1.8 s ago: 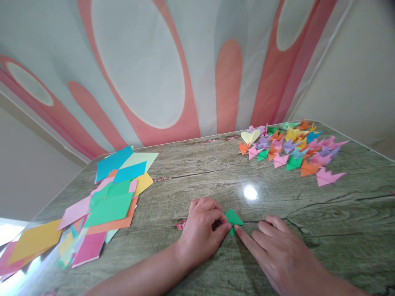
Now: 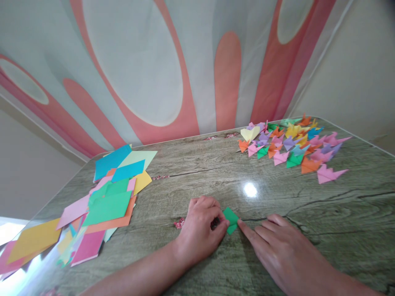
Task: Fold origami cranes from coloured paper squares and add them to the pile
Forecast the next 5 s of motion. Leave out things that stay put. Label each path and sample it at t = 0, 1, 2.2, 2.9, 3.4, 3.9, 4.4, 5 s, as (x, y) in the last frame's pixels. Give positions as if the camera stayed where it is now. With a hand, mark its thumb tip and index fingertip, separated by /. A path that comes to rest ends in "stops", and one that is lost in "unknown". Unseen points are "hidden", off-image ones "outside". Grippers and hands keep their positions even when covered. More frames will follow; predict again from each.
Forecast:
left hand: (227, 222)/(225, 226) (231, 228)/(228, 230) (225, 224)/(223, 229) (224, 225)/(222, 227) (225, 223)/(228, 228) (223, 243)/(231, 233) (223, 247)/(229, 238) (223, 250)/(233, 234)
right hand: (261, 242)/(240, 227) (239, 227)/(240, 230) (240, 222)/(243, 229) (242, 221)/(245, 227) (243, 222)/(239, 228) (255, 219)/(244, 227) (248, 241)/(233, 233) (255, 238)/(238, 230)

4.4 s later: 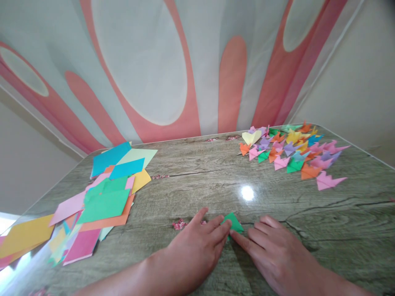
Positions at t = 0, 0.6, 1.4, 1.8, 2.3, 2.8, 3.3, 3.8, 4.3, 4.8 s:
left hand: (222, 250)/(228, 240) (222, 253)/(232, 237) (219, 244)/(227, 239) (212, 233)/(227, 231) (211, 232)/(230, 230) (212, 235)/(236, 235) (219, 248)/(236, 240) (219, 248)/(237, 243) (225, 249)/(239, 243) (227, 250)/(246, 236)
right hand: (248, 244)/(232, 236) (254, 242)/(238, 233) (255, 221)/(241, 222) (253, 225)/(241, 226) (253, 226)/(238, 227) (246, 224)/(243, 228) (247, 223)/(241, 226) (243, 220)/(243, 225) (239, 219)/(243, 222) (238, 216)/(243, 221)

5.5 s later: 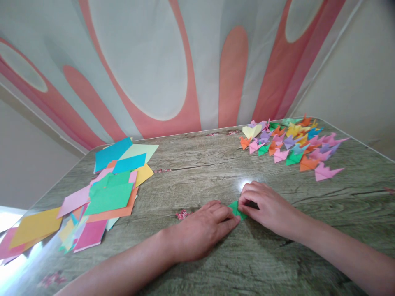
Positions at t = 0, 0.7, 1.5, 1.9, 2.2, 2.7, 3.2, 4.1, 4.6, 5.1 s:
left hand: (230, 234)/(245, 222) (232, 234)/(247, 224) (232, 234)/(242, 226) (230, 236)/(245, 226) (231, 236)/(244, 226) (230, 235)/(244, 226) (227, 238)/(245, 228) (224, 229)/(239, 219) stops
right hand: (239, 207)/(244, 212) (239, 205)/(244, 211) (241, 209)/(243, 211) (239, 207)/(245, 213) (239, 207)/(243, 212) (238, 205)/(242, 210) (240, 206)/(244, 209) (247, 208)/(238, 210) (244, 226)/(242, 227) (248, 235)/(241, 235)

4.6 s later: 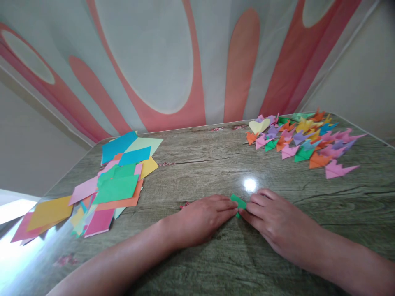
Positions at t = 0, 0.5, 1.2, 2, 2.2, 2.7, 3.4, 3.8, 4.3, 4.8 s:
partly folded green paper: (238, 204) (239, 204) (238, 205) (231, 194) (232, 195) (236, 196) (233, 210) stops
left hand: (225, 223)/(242, 215) (227, 224)/(243, 217) (237, 211)/(237, 205) (236, 204)/(229, 198) (237, 202)/(234, 203) (240, 199)/(238, 200) (233, 225)/(231, 221) (229, 224)/(229, 224) (230, 221)/(229, 221) (228, 215)/(228, 220)
right hand: (248, 220)/(245, 221) (252, 229)/(244, 228) (255, 195)/(243, 197) (242, 203)/(243, 200) (242, 204)/(245, 206) (248, 198)/(248, 202) (242, 215)/(245, 219) (239, 219)/(242, 223) (239, 214)/(243, 220) (239, 210)/(243, 218)

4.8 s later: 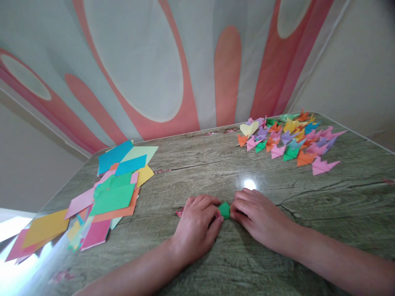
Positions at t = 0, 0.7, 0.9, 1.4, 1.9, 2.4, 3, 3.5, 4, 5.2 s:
left hand: (222, 217)/(222, 222) (222, 216)/(221, 221) (223, 216)/(221, 222) (222, 216)/(220, 221) (221, 214)/(221, 220) (223, 218)/(225, 220) (220, 236)/(227, 220) (217, 239)/(224, 221) (224, 250)/(229, 227) (205, 221)/(222, 222)
right hand: (233, 212)/(237, 219) (233, 213)/(237, 219) (233, 214)/(237, 218) (234, 214)/(238, 218) (234, 213)/(238, 218) (234, 213)/(238, 217) (239, 223)/(232, 225) (245, 222)/(237, 225) (247, 221)/(239, 228) (244, 210)/(233, 217)

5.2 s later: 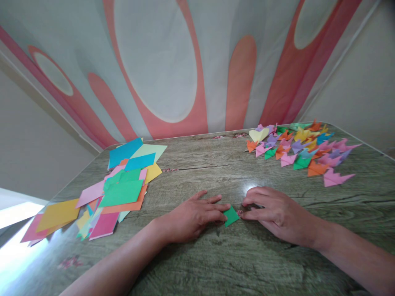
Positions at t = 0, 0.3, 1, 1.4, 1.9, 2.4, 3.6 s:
partly folded green paper: (231, 216) (230, 216) (234, 218) (238, 217) (238, 214) stops
left hand: (212, 222)/(229, 224) (211, 221)/(228, 224) (213, 224)/(234, 223) (216, 227)/(238, 223) (217, 234)/(242, 229) (217, 234)/(244, 229) (223, 234)/(249, 228)
right hand: (252, 215)/(241, 220) (250, 218)/(238, 221) (253, 216)/(247, 226) (246, 216)/(244, 220) (246, 218)/(246, 221) (241, 213)/(245, 217) (240, 211)/(246, 216)

